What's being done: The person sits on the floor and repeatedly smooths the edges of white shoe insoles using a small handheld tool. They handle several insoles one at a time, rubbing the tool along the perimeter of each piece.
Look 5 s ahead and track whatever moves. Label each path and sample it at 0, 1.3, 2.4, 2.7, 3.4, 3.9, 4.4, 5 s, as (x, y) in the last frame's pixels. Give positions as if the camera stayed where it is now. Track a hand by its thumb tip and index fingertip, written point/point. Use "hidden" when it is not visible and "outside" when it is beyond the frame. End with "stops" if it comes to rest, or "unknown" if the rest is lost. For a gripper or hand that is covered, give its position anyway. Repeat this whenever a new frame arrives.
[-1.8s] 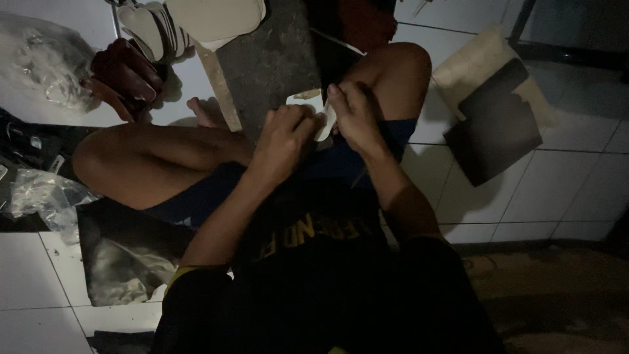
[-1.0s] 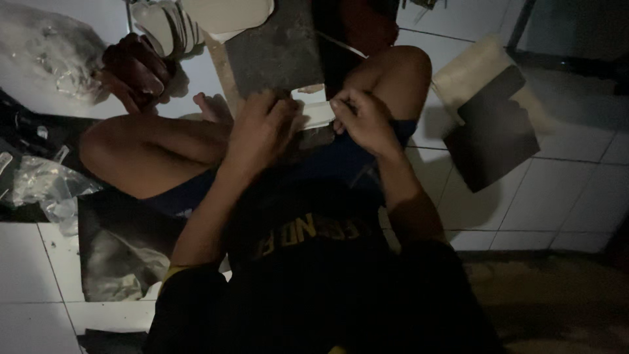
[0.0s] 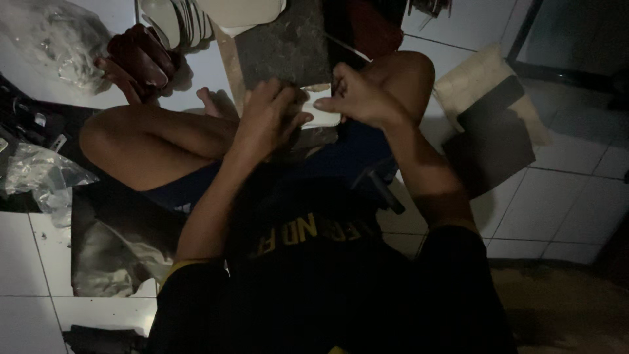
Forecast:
white insole piece: (316, 115) (316, 119) (318, 114) (317, 113) (318, 115) (328, 118) (329, 123) (332, 128)
small dark hammer: (378, 186) (339, 125) (355, 114) (362, 112) (366, 128) (374, 179) stops
left hand: (308, 118)/(303, 97) (312, 138)/(312, 127) (308, 137)/(316, 121) (311, 136)/(311, 125) (312, 138)/(315, 122) (305, 123)/(327, 104) (319, 122)/(322, 99) (324, 122)/(318, 103)
right hand: (317, 104)/(331, 90) (335, 130)/(336, 114) (351, 114)/(346, 111) (359, 114)/(351, 111) (355, 125)/(350, 122) (372, 190)/(384, 182) (331, 113)/(335, 108) (330, 114)/(336, 114)

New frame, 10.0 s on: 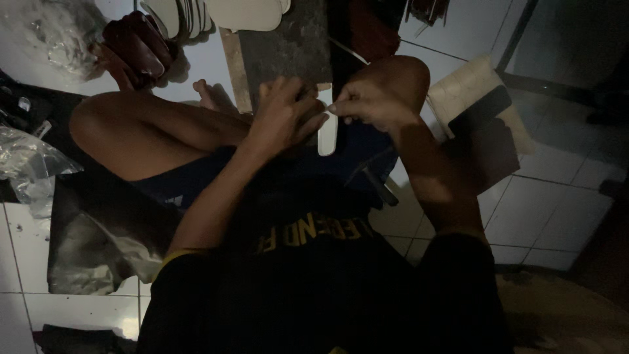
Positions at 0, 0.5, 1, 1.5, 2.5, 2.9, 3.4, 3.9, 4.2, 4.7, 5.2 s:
white insole piece: (327, 131) (326, 130) (322, 132) (322, 132) (321, 131) (323, 130) (325, 130) (325, 128) (327, 124) (326, 112) (326, 119)
left hand: (323, 119)/(319, 104) (323, 123)/(317, 108) (323, 119)/(318, 106) (322, 120)/(324, 110) (324, 120)/(322, 109) (323, 124)/(322, 111) (318, 124)/(319, 115) (315, 125)/(326, 116) (311, 133)/(321, 124) (325, 118)/(313, 114) (324, 130)/(319, 111)
right hand: (331, 108)/(338, 112) (330, 109)/(338, 112) (331, 112)/(338, 110) (330, 112)/(336, 110) (330, 110)/(340, 114) (335, 114)/(339, 115) (333, 117)/(338, 114) (330, 116)/(338, 114) (330, 113)/(342, 115) (334, 108)/(339, 98) (330, 108)/(337, 96)

